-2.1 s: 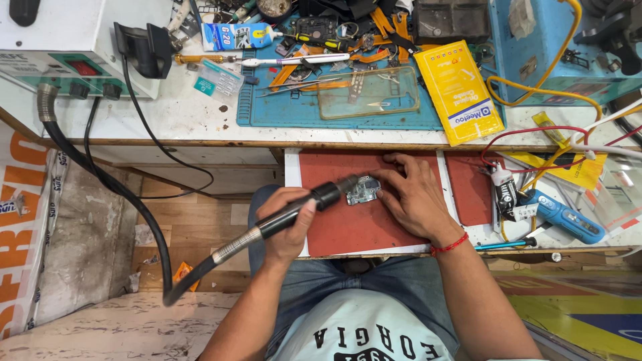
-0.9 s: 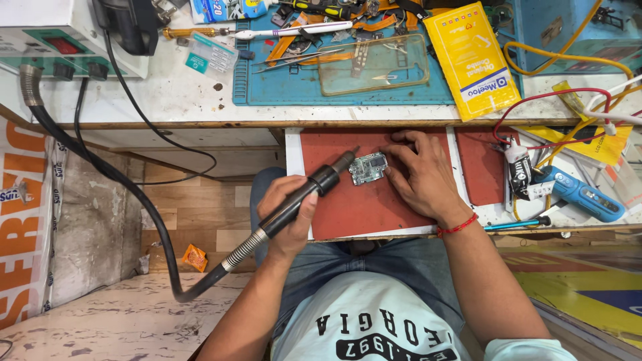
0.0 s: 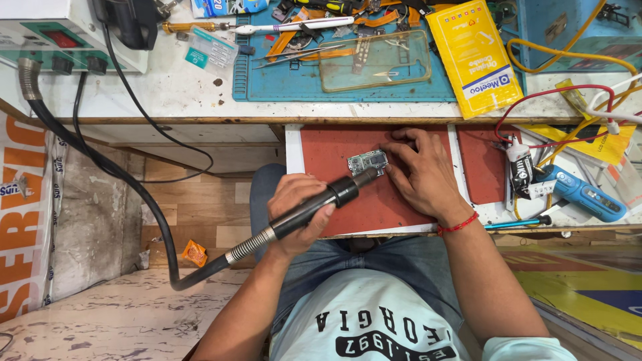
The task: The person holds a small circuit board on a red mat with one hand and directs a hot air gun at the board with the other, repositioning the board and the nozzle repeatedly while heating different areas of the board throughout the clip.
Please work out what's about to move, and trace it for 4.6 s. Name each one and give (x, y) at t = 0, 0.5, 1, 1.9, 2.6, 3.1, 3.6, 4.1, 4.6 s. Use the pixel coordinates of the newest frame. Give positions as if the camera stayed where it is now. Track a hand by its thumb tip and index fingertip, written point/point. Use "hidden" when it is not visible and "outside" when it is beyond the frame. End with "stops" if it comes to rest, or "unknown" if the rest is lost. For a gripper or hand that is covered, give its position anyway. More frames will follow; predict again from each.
black hot air gun: (312, 209) (302, 202) (308, 205) (308, 216) (302, 218) (302, 224) (299, 221) (295, 200) (305, 202)
left hand: (331, 203)/(321, 189) (327, 200)/(317, 186) (330, 202)/(319, 189) (324, 207)/(315, 195) (318, 208)/(309, 198) (319, 216)/(310, 204) (319, 211)/(308, 198) (316, 191)/(309, 184) (325, 194)/(316, 186)
right hand: (388, 169)/(383, 146) (388, 170)/(384, 146) (388, 170)/(384, 146) (389, 175)/(379, 147) (377, 183)/(377, 150) (380, 180)/(378, 149) (385, 180)/(381, 148) (390, 172)/(387, 150) (389, 170)/(386, 147)

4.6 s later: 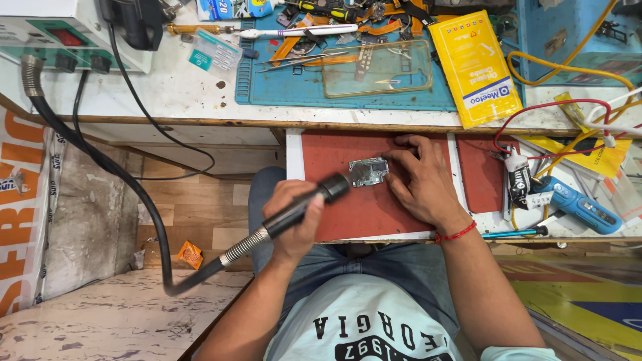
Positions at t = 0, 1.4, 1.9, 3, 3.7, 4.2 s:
black hot air gun: (304, 207) (297, 216) (284, 218) (313, 206) (305, 200) (312, 201)
small green circuit board: (368, 171) (358, 174) (346, 174) (372, 169) stops
left hand: (323, 200)/(315, 191) (314, 208)/(307, 196) (304, 212)/(295, 197) (329, 197)/(320, 187) (322, 193)/(315, 184) (330, 193)/(322, 184)
right hand: (389, 177)/(386, 155) (379, 180)/(378, 159) (365, 182)/(362, 159) (388, 174)/(383, 152) (395, 170)/(382, 150) (398, 171)/(388, 152)

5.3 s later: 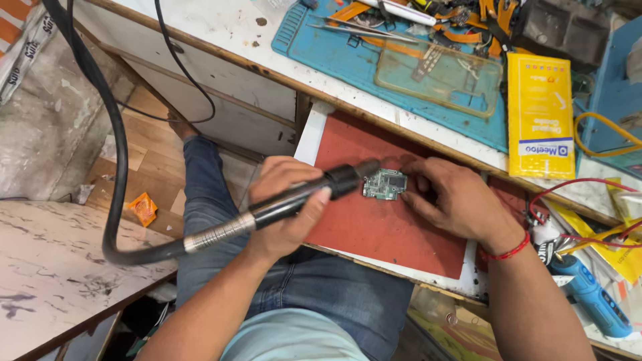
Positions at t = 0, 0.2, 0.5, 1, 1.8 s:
black hot air gun: (302, 198) (311, 210) (313, 211) (311, 218) (301, 209)

